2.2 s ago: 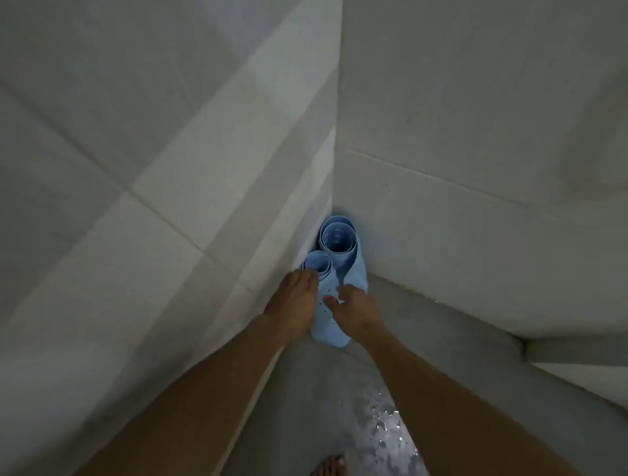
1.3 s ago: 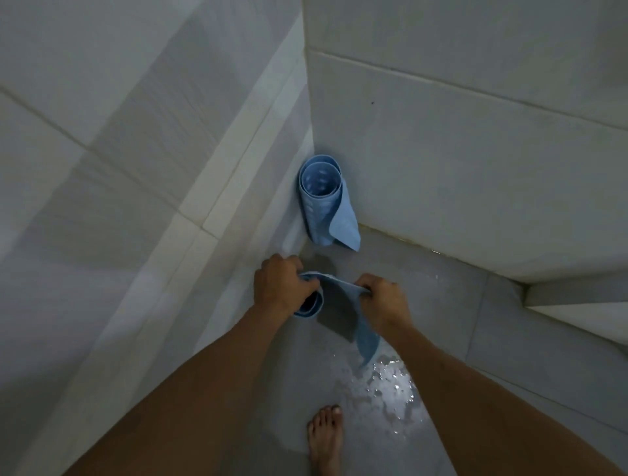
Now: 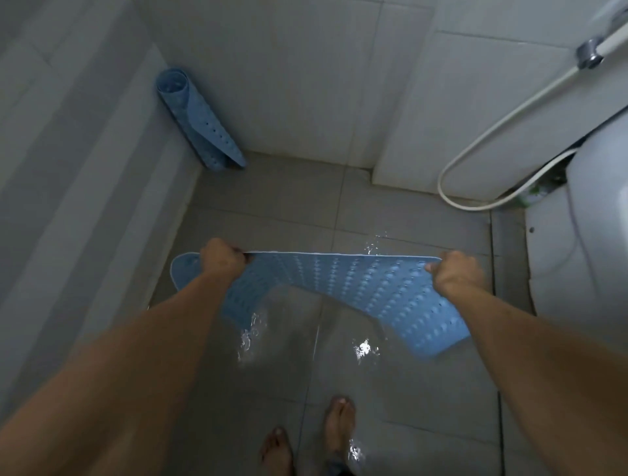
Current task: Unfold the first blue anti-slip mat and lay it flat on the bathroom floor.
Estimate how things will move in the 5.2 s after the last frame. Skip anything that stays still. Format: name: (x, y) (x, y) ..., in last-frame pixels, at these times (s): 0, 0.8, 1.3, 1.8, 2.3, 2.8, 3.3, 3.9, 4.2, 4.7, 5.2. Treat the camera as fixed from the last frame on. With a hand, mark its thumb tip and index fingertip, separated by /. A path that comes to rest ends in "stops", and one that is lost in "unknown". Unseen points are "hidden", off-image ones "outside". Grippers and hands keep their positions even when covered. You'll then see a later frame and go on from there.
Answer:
blue anti-slip mat: (334, 279) (354, 202) (345, 243) (345, 254) (342, 262) (348, 259) stops
left hand: (251, 255)/(237, 255) (293, 217)/(292, 207) (284, 270)/(281, 256) (283, 283)/(284, 268) (277, 299)/(281, 274) (310, 292)/(301, 263) (295, 234)/(291, 224) (299, 216)/(293, 204) stops
right hand: (427, 265)/(439, 269) (435, 234)/(438, 226) (393, 297)/(396, 284) (395, 304)/(401, 292) (398, 315)/(406, 306) (349, 271)/(358, 255) (321, 236)/(327, 222) (308, 215)/(319, 209) stops

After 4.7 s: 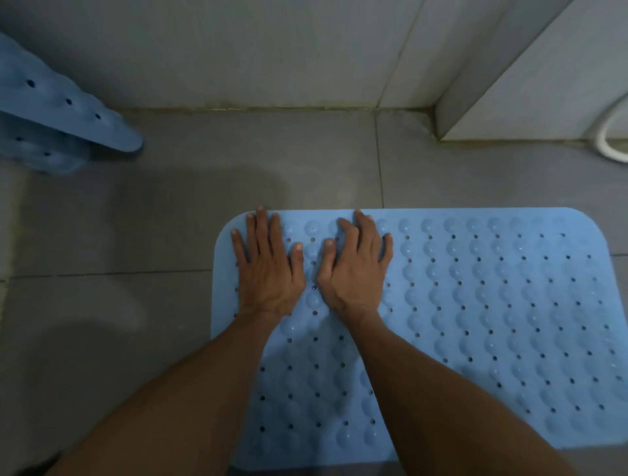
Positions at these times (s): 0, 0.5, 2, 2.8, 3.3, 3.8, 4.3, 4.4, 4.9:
left hand: (296, 245)/(270, 218) (293, 246)/(271, 218) (496, 240)/(461, 213) (421, 345)/(393, 318) (424, 341)/(390, 310) (420, 342)/(392, 314) (450, 422)/(406, 361) outside/(439, 423) unknown
right hand: (333, 241)/(345, 222) (336, 240)/(341, 223) (530, 236)/(536, 220) (456, 338)/(459, 315) (453, 332)/(459, 312) (453, 333)/(459, 314) (540, 419)/(517, 352) outside/(577, 405) unknown

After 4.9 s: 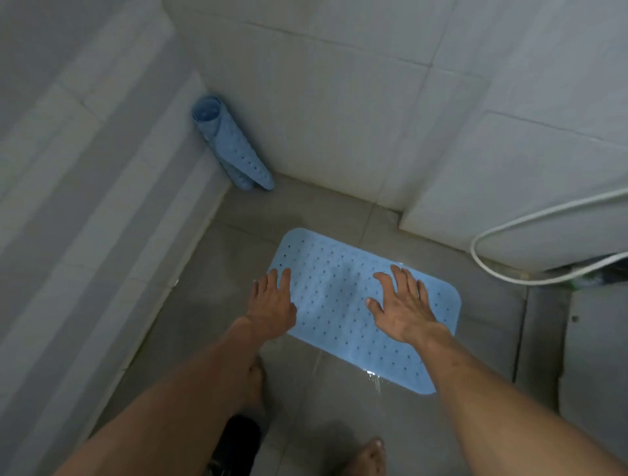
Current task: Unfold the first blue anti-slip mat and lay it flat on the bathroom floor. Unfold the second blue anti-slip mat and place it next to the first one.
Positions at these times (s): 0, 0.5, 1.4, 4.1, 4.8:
blue anti-slip mat: (232, 145) (232, 145) (277, 179) (338, 337) (330, 352)
left hand: (292, 303)/(284, 268) (203, 157)/(197, 135) (198, 147)/(200, 153) (273, 353)/(270, 345) (303, 367)/(304, 346)
right hand: (371, 295)/(377, 270) (261, 165)/(274, 158) (275, 135)/(279, 134) (398, 391)/(401, 392) (359, 389)/(375, 375)

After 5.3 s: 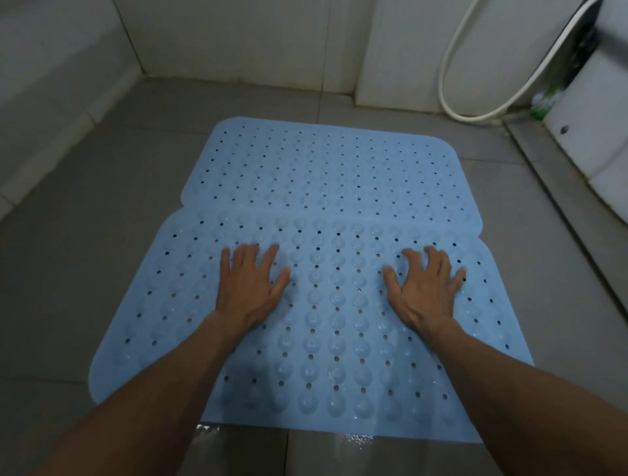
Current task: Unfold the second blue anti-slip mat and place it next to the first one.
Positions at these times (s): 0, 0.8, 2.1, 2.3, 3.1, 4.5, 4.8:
blue anti-slip mat: (319, 314) (316, 329) (330, 325) stops
left hand: (285, 267)/(272, 243) (278, 285)/(266, 252) (282, 280)/(272, 251) (248, 259)/(233, 233) (246, 240)/(232, 222) (360, 243)/(336, 229) (400, 253)/(374, 234)
right hand: (387, 268)/(403, 255) (382, 287)/(398, 261) (386, 286)/(402, 261) (351, 269)/(366, 246) (278, 241)/(289, 230) (418, 255)/(427, 247) (437, 258)/(445, 253)

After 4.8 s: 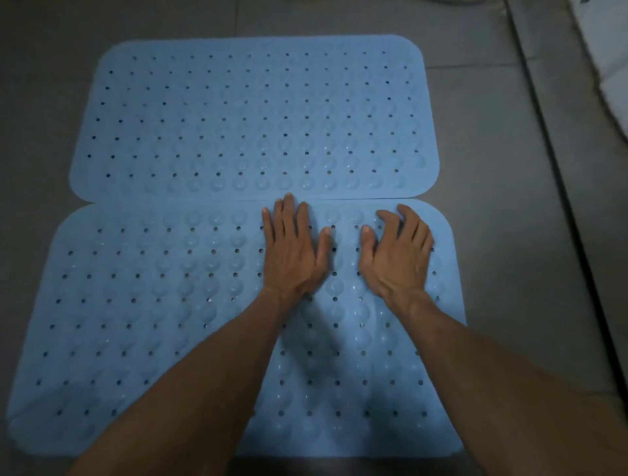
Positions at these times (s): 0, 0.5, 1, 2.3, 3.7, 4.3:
left hand: (325, 230)/(299, 204) (327, 230)/(301, 200) (326, 230)/(303, 202) (212, 330)/(181, 295) unknown
right hand: (371, 229)/(385, 218) (367, 226)/(383, 213) (368, 226)/(383, 209) (250, 326)/(272, 296) unknown

